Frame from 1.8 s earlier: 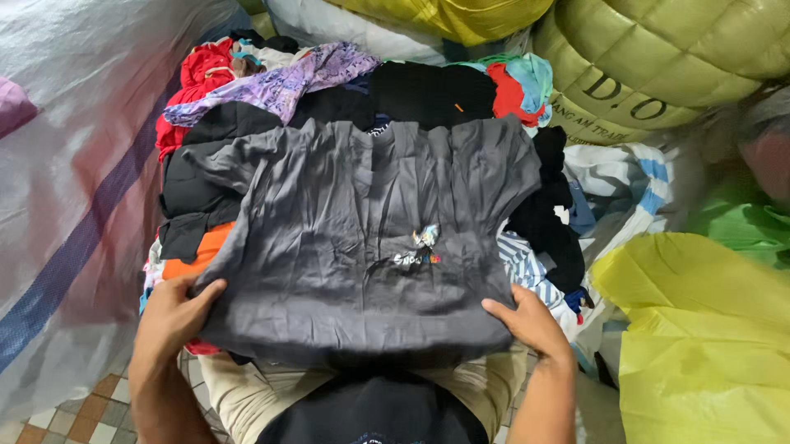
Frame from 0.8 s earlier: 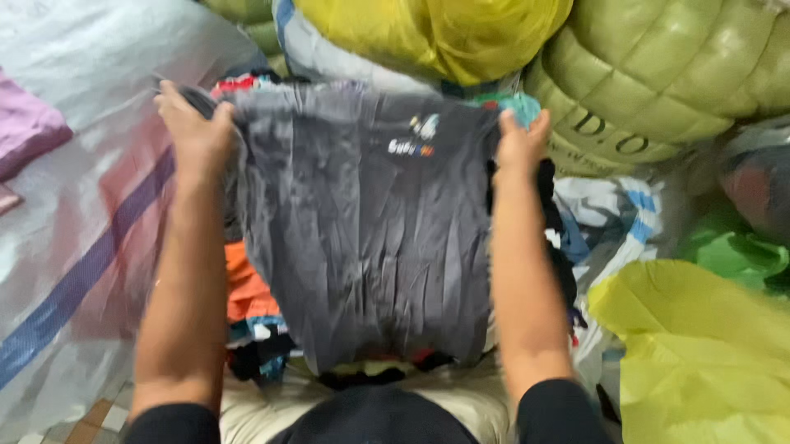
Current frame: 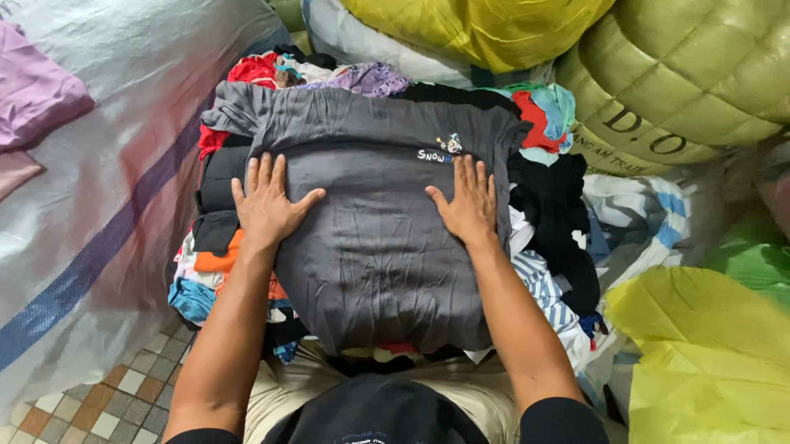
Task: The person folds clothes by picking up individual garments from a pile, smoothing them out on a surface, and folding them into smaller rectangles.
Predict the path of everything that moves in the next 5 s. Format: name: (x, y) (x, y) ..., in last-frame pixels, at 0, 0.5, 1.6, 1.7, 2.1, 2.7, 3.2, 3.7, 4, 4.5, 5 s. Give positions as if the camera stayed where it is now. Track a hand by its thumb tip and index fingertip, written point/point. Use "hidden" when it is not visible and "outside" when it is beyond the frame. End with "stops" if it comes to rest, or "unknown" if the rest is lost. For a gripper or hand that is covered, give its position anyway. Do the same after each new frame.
gray T-shirt with small cartoon logo: (377, 216) (378, 215) (375, 240) (373, 240) (372, 229) (355, 223) (358, 223) (356, 216) (365, 224) (373, 232) (381, 219)
left hand: (325, 194)/(283, 161) (297, 261)/(231, 228) (206, 320)/(219, 320) (205, 326)/(216, 339) (294, 265)/(296, 257) (430, 224)/(415, 184) (449, 199)/(410, 174) (438, 189)/(406, 172) (419, 192)/(407, 173) (297, 228)/(258, 196) (340, 270)/(329, 237)
right hand: (425, 191)/(458, 159) (455, 260)/(492, 229) (501, 359)/(517, 358) (502, 360)/(540, 369) (472, 264)/(482, 268) (460, 214)/(473, 182) (453, 207)/(473, 181) (454, 204)/(472, 179) (454, 203)/(472, 178) (466, 262)/(484, 235) (386, 278)/(374, 249)

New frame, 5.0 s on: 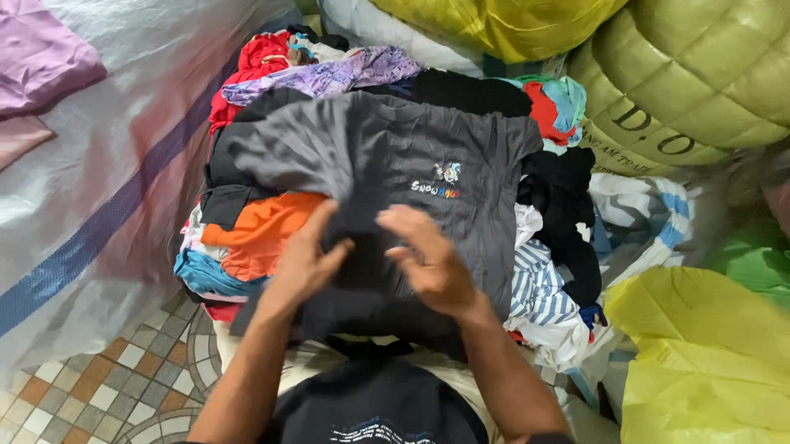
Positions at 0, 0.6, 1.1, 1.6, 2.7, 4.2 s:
gray T-shirt with small cartoon logo: (389, 203) (395, 285) (378, 151) (413, 143) (399, 194) (399, 197)
left hand: (347, 252)/(337, 219) (287, 318)/(285, 315) (119, 37)/outside (179, 205)/(186, 200) (205, 262)/(203, 262) (347, 200)/(366, 118)
right hand: (393, 258)/(383, 230) (466, 235)/(476, 240) (684, 102)/(681, 68) (671, 273)/(677, 255) (568, 255)/(593, 234) (476, 125)/(471, 104)

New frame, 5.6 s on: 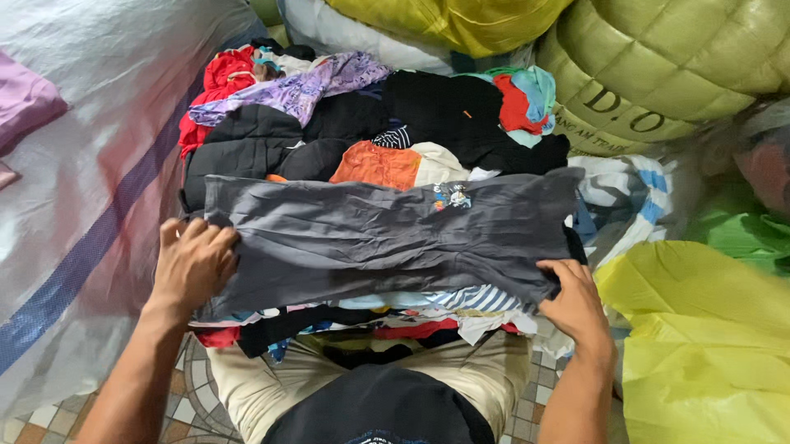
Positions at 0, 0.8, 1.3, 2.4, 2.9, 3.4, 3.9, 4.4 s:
gray T-shirt with small cartoon logo: (389, 241) (385, 243) (386, 242) (494, 234) (467, 252) (334, 232) (398, 216) (385, 220)
left hand: (235, 263)/(228, 254) (223, 287)/(221, 281) (221, 286)/(189, 265) (437, 279)/(422, 245) (424, 284)/(422, 275) (297, 224)/(303, 217) (408, 298)/(404, 262) (379, 282)/(381, 263)
right hand: (546, 308)/(541, 271) (562, 311)/(542, 283) (434, 252)/(448, 218) (537, 300)/(551, 289) (423, 303)/(433, 237) (357, 293)/(380, 236) (386, 289)/(372, 262) (392, 232)/(413, 199)

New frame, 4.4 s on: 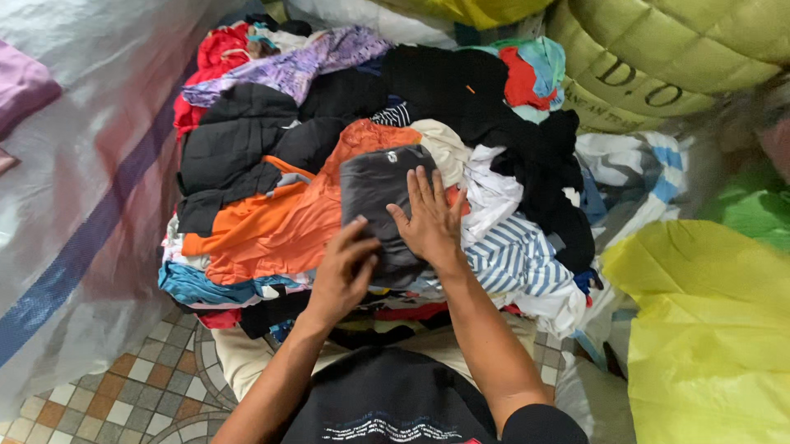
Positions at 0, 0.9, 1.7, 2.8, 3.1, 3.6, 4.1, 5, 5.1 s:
gray T-shirt with small cartoon logo: (383, 203) (396, 230) (398, 236) (688, 199) (633, 181) hidden hidden hidden hidden
orange T-shirt with sunflower print: (309, 222) (309, 222) (309, 222) (309, 222) (309, 222) (309, 222) (309, 222) (399, 225) (408, 234)
left hand: (375, 265)/(377, 246) (402, 275)/(417, 256) (349, 287)/(351, 234) (505, 265)/(506, 219) (502, 266)/(503, 221) (506, 269)/(504, 224) (381, 272)/(366, 220) (331, 254)/(329, 248) (327, 265)/(322, 262)
right hand: (389, 215)/(410, 181) (437, 212)/(424, 215) (457, 216)/(448, 227) (686, 203)/(703, 207) (645, 219)/(635, 219) (616, 241)/(630, 232) (447, 230)/(460, 215) (549, 224)/(551, 221) (572, 230)/(575, 226)

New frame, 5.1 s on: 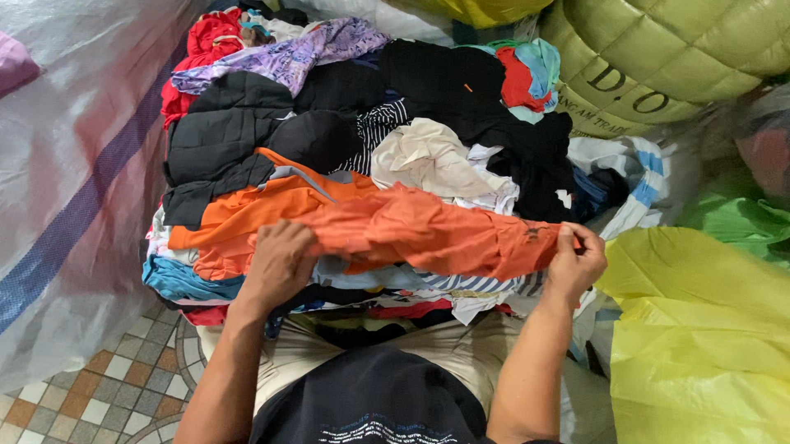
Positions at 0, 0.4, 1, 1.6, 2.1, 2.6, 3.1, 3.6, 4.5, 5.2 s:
orange T-shirt with sunflower print: (407, 231) (401, 245) (412, 247) (389, 202) (362, 238) (368, 253) (405, 109) (381, 221) (405, 225) (410, 236)
left hand: (319, 260)/(314, 258) (391, 281)/(381, 236) (417, 246)/(394, 230) (291, 225)/(284, 215) (322, 277)/(320, 277) (158, 240)/(156, 250) (120, 179)/(110, 182) (346, 224)/(346, 201) (352, 276)/(352, 264) (324, 291)/(307, 287)
right hand: (563, 230)/(566, 225) (505, 251)/(518, 242) (499, 241)/(491, 238) (521, 197)/(514, 192) (422, 252)/(427, 234) (578, 201)/(576, 207) (659, 123)/(651, 142) (456, 210)/(466, 208) (524, 274)/(528, 258) (589, 255)/(591, 261)

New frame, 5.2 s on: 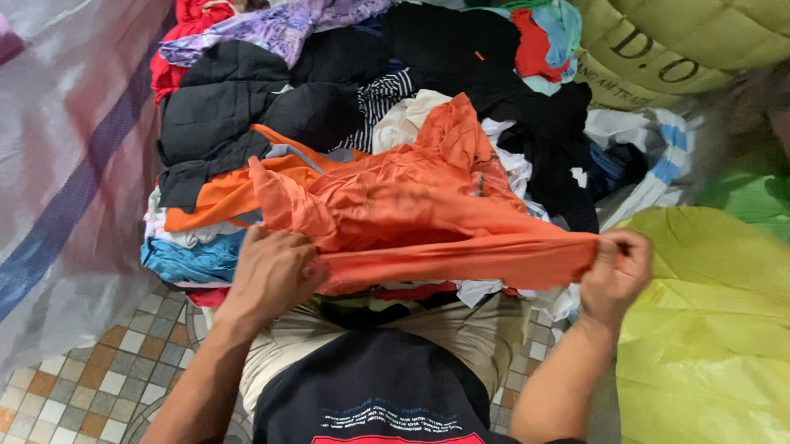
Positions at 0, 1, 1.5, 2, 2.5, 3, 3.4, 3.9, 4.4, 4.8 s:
orange T-shirt with sunflower print: (413, 220) (380, 178) (365, 159) (380, 155) (359, 192) (369, 185) (320, 176) (324, 186) (356, 192) (401, 225)

